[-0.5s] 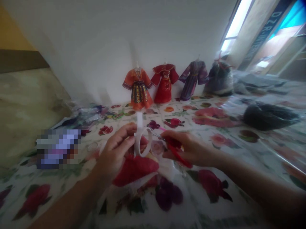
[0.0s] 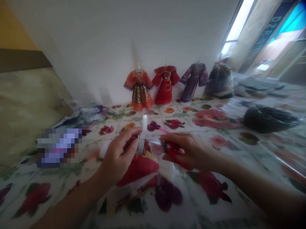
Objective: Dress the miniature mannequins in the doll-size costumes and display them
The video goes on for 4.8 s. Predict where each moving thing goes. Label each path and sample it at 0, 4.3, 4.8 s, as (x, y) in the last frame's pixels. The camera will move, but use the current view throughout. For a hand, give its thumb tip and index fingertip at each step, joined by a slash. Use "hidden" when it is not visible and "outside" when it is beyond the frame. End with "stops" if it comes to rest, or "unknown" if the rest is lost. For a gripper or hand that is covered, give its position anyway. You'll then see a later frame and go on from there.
white tape roll: (142, 142) hidden (43, 168)
red-handled scissors: (173, 153) (245, 141) (245, 141)

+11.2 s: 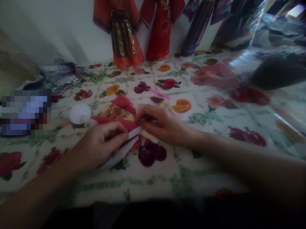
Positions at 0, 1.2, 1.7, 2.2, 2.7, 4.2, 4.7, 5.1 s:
strip of white tape: (135, 132) (133, 134) (133, 133) (131, 130) (131, 131) (127, 134) (126, 128) (126, 128)
miniature mannequin in red and pale yellow costume: (120, 121) (119, 121) (120, 121) (113, 120) (112, 122) (114, 125) (113, 122) (111, 121)
left hand: (132, 133)/(127, 140) (130, 134)/(127, 139) (130, 135)/(128, 140) (128, 132)/(128, 135) (130, 132)/(129, 139) (124, 138)/(129, 135) (121, 134)/(125, 134) (120, 131)/(121, 137)
right hand: (147, 125)/(137, 124) (138, 126)/(137, 124) (140, 124)/(137, 122) (140, 122)/(129, 120) (142, 120)/(135, 117) (138, 131)/(128, 133) (142, 122)/(137, 120) (139, 126)/(130, 121)

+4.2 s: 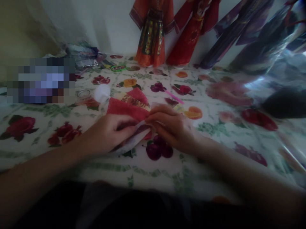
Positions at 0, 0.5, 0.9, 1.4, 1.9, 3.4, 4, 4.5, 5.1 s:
strip of white tape: (142, 125) (145, 118) (144, 119) (140, 122) (144, 118) (147, 119) (149, 121) (156, 123) (165, 118)
miniature mannequin in red and pale yellow costume: (132, 113) (133, 110) (132, 109) (129, 110) (130, 113) (129, 110) (130, 111) (133, 142) (141, 136)
left hand: (140, 128)/(141, 127) (139, 123)/(140, 125) (138, 120)/(139, 126) (135, 120)/(128, 129) (140, 131)/(132, 128) (133, 133)/(134, 139) (134, 138)/(135, 142) (161, 101)/(165, 101) (155, 112)/(158, 116)
right hand: (155, 124)/(145, 124) (160, 117)/(157, 113) (156, 119)/(149, 113) (147, 119)/(145, 121) (153, 114)/(152, 117) (152, 126)/(151, 129) (140, 131)/(138, 138) (145, 135)/(144, 132) (164, 132)/(159, 130)

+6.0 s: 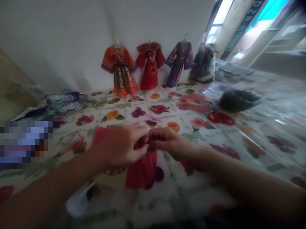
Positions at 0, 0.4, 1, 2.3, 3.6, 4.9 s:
left hand: (145, 145)/(141, 145) (140, 143)/(138, 145) (130, 131)/(128, 134) (135, 129)/(132, 130) (143, 138)/(145, 131) (138, 134)/(144, 127)
right hand: (148, 147)/(145, 145) (147, 147)/(143, 148) (147, 140)/(145, 143) (147, 138)/(143, 140) (149, 131)/(155, 138) (151, 139)/(152, 140)

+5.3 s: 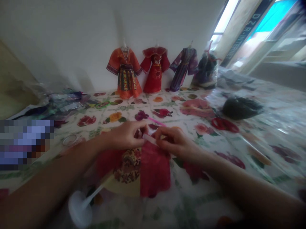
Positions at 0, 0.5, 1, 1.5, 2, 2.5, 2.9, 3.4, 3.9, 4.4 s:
strip of white tape: (149, 139) (150, 138) (154, 137) (160, 133) (151, 139) (151, 138) stops
left hand: (144, 142)/(145, 138) (148, 144)/(145, 144) stops
right hand: (157, 144)/(159, 145) (154, 140)/(159, 140) (159, 134)/(162, 138) (166, 129)/(169, 133) (157, 138)/(162, 140) stops

